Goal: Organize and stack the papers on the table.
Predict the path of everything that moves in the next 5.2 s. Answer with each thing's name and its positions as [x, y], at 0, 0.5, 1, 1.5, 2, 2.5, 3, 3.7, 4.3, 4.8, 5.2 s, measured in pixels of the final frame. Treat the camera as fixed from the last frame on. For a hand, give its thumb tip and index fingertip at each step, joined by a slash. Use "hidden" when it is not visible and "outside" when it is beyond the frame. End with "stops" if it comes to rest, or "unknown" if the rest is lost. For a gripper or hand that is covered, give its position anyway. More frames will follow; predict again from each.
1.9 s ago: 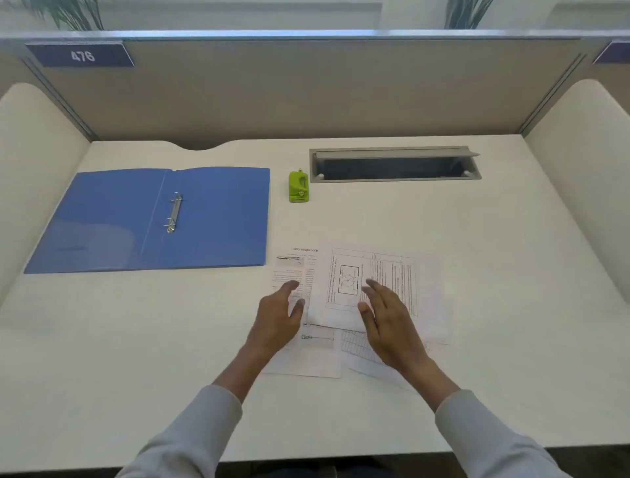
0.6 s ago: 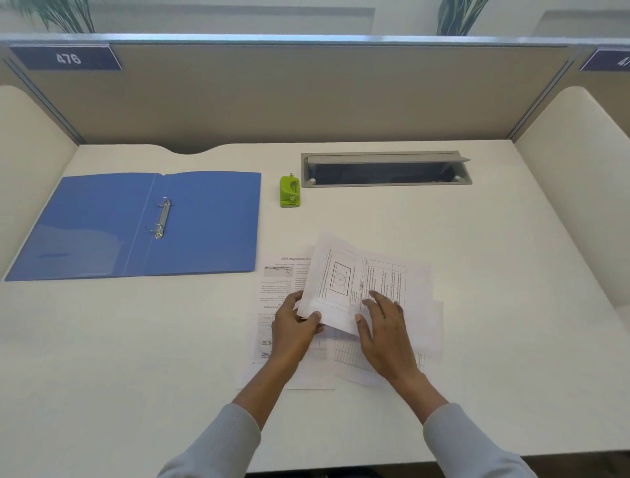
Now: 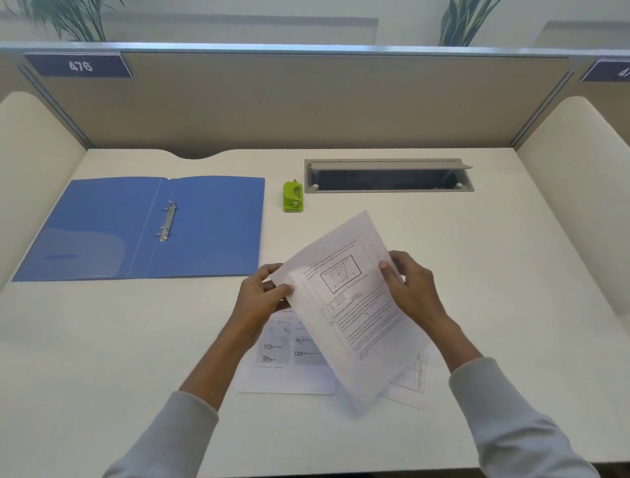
printed sheet with Venn diagram: [352, 304] [341, 297] [342, 294] [346, 294] [355, 303] [355, 307] [353, 308] [337, 288] [326, 277] [357, 260] [350, 262]
printed sheet with text and illustrations: [290, 340] [290, 340] [290, 340] [290, 340] [290, 340] [272, 323] [275, 319] [245, 286] [262, 236] [271, 222] [266, 206]
left hand: [291, 290]/[289, 271] [282, 264]/[277, 258] [304, 296]/[303, 283] [276, 283]/[276, 284] [287, 332]/[236, 318] [286, 330]/[247, 323] [275, 326]/[255, 312] [282, 240]/[289, 232] [306, 229]/[314, 217] [252, 197]/[264, 190] [280, 235]/[294, 228]
right hand: [383, 263]/[383, 258] [381, 272]/[375, 272] [384, 276]/[380, 272] [374, 291]/[375, 278] [382, 299]/[384, 285] [381, 304]/[382, 291] [381, 305]/[382, 290] [379, 265]/[372, 257] [364, 256]/[357, 251] [392, 263]/[388, 253] [384, 269]/[381, 258]

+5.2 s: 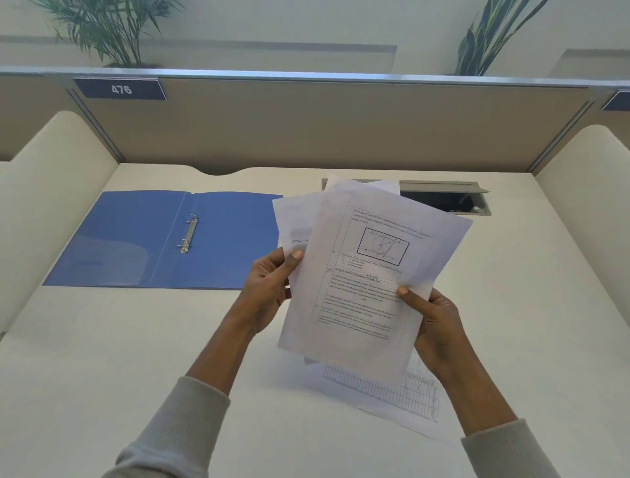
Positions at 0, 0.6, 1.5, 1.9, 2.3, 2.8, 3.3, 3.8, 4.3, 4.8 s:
printed sheet with Venn diagram: [366, 283] [378, 333] [364, 279] [363, 280] [367, 268] [359, 281] [399, 280] [437, 308] [434, 323] [416, 305]
printed sheet with text and illustrations: [297, 232] [311, 244] [305, 213] [303, 227] [297, 248] hidden hidden hidden hidden hidden
printed sheet with table grid: [384, 391] [384, 391] [384, 391] [384, 391] [384, 391] [384, 391] [384, 391] [384, 391] [392, 362] [365, 293]
left hand: [299, 253]/[313, 247] [278, 225]/[290, 223] [296, 237]/[317, 243] [316, 272]/[319, 260] [320, 269]/[318, 258] [320, 288]/[318, 275] [320, 255]/[336, 272] [376, 304]/[377, 311] [402, 307]/[386, 300] [365, 268]/[360, 276]
right hand: [400, 291]/[396, 280] [412, 321]/[401, 304] [393, 285]/[393, 273] [394, 281]/[414, 264] [394, 282]/[398, 269] [381, 295]/[384, 281] [429, 291]/[431, 279] [465, 317]/[469, 306] [460, 332]/[462, 320] [445, 312]/[445, 299]

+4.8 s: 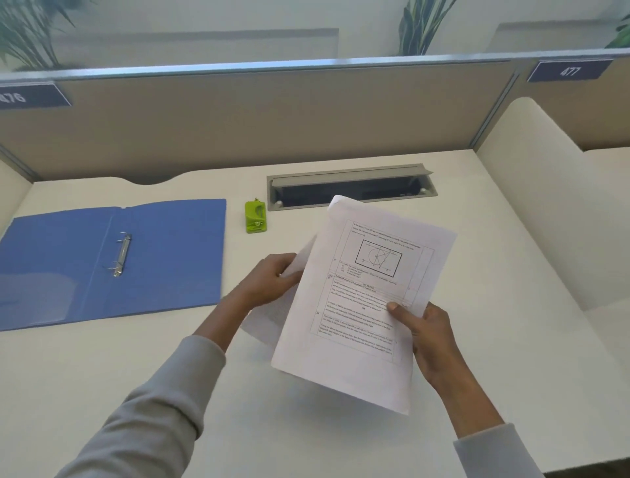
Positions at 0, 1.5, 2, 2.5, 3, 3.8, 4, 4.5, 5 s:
printed sheet with Venn diagram: [362, 301] [284, 291] [283, 315] [280, 280] [284, 290] [286, 290] [289, 287] [280, 278] [288, 294]
left hand: [307, 270]/[304, 278] [239, 286]/[237, 268] [242, 300]/[237, 286] [235, 286]/[237, 275] [240, 288]/[235, 266] [245, 297]/[247, 282] [247, 294]/[250, 281] [244, 300]/[236, 282] [233, 291]/[214, 257]
right hand: [389, 305]/[391, 290] [315, 280]/[319, 268] [318, 294]/[321, 282] [320, 279]/[321, 272] [330, 292]/[320, 272] [321, 294]/[316, 280] [325, 295]/[320, 279] [325, 284]/[322, 279] [311, 280]/[310, 275]

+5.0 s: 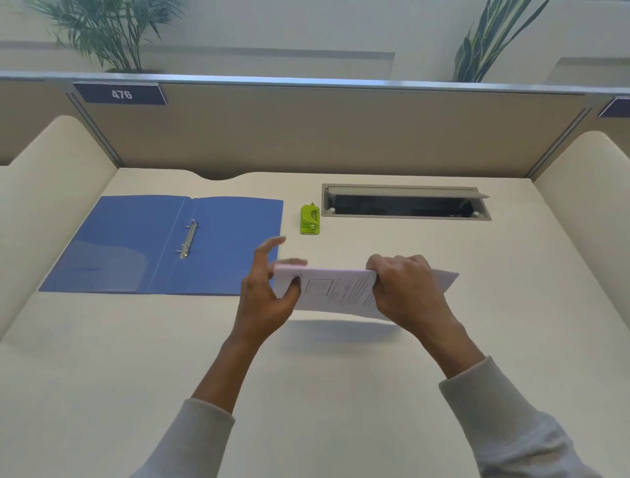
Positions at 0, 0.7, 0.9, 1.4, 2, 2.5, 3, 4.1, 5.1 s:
printed sheet with Venn diagram: [352, 293] [350, 291] [350, 285] [350, 287] [349, 284] [348, 285] [348, 289] [358, 292] [358, 321]
left hand: [303, 282]/[290, 248] [292, 288]/[292, 277] [293, 283]/[294, 276] [296, 292]/[297, 285] [295, 291]/[294, 280] [295, 293]/[294, 282] [296, 293]/[296, 283] [318, 285]/[317, 275] [323, 313]/[320, 305]
right hand: [373, 283]/[373, 277] [400, 297]/[402, 287] [406, 291]/[408, 280] [397, 297]/[400, 287] [395, 300]/[397, 291] [388, 264]/[403, 231] [354, 268]/[346, 270] [393, 284]/[390, 273] [377, 324]/[376, 311]

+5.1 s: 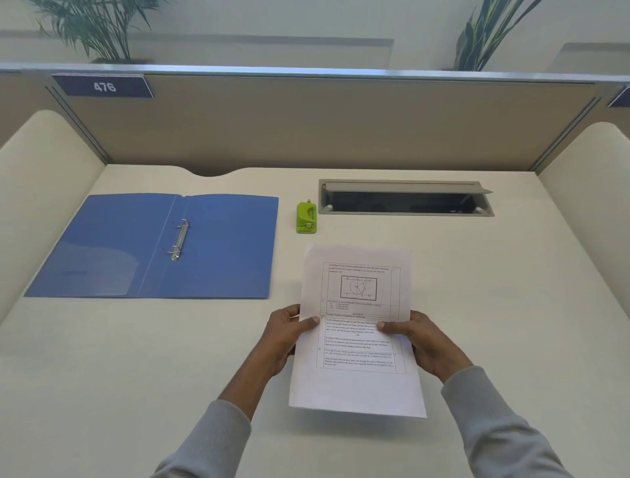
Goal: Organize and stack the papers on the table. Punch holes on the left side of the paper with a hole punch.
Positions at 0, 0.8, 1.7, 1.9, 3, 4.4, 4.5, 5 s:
printed sheet with Venn diagram: [356, 326] [371, 328] stops
green hole punch: [306, 217] [306, 217] [306, 217] [306, 217] [309, 209] [301, 312] [302, 316] [302, 319]
left hand: [320, 319]/[317, 310] [333, 317]/[329, 313] [323, 307]/[324, 323] [316, 277]/[316, 284] [298, 209]/[298, 211] [289, 314]/[291, 316] [290, 317]/[292, 318] [292, 318]/[293, 320]
right hand: [377, 330]/[375, 315] [389, 329]/[389, 316] [392, 328]/[394, 317] [392, 327]/[394, 316] [392, 328]/[392, 318] [392, 331]/[392, 319] stops

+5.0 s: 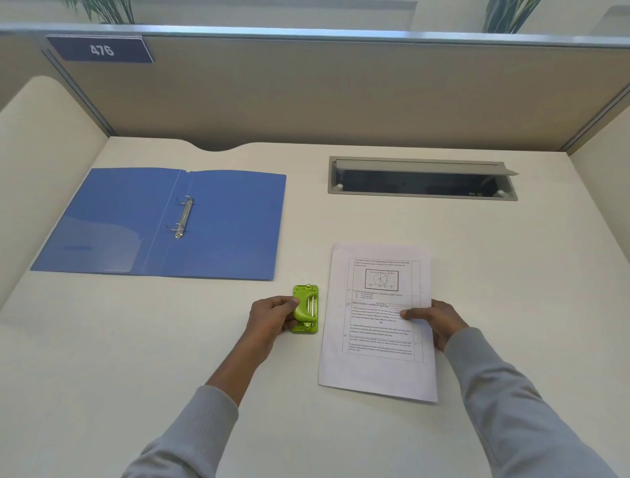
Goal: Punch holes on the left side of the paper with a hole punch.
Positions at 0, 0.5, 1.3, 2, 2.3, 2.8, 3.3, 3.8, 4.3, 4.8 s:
printed sheet with Venn diagram: [380, 318] [380, 311] [388, 271] [395, 263] [389, 267] [382, 308] [385, 311] [380, 317] [370, 315] [374, 313]
green hole punch: [305, 309] [313, 337] [313, 337] [313, 337] [313, 337] [313, 337] [313, 337] [313, 337] [300, 311] [296, 310]
left hand: [297, 302]/[298, 303] [302, 277]/[297, 270] [339, 268]/[337, 268] [334, 270]/[336, 265] [332, 268]/[335, 260] [330, 298]/[331, 294] [323, 294]/[326, 295] [297, 298]/[291, 290] [297, 302]/[296, 299] [296, 305]/[296, 300]
right hand: [400, 321]/[402, 308] [401, 313]/[400, 299] [412, 283]/[421, 277] [418, 284]/[425, 271] [422, 276]/[422, 259] [401, 313]/[398, 298] [400, 314]/[399, 299] [391, 320]/[395, 310] [382, 318]/[386, 307] [386, 314]/[390, 304]

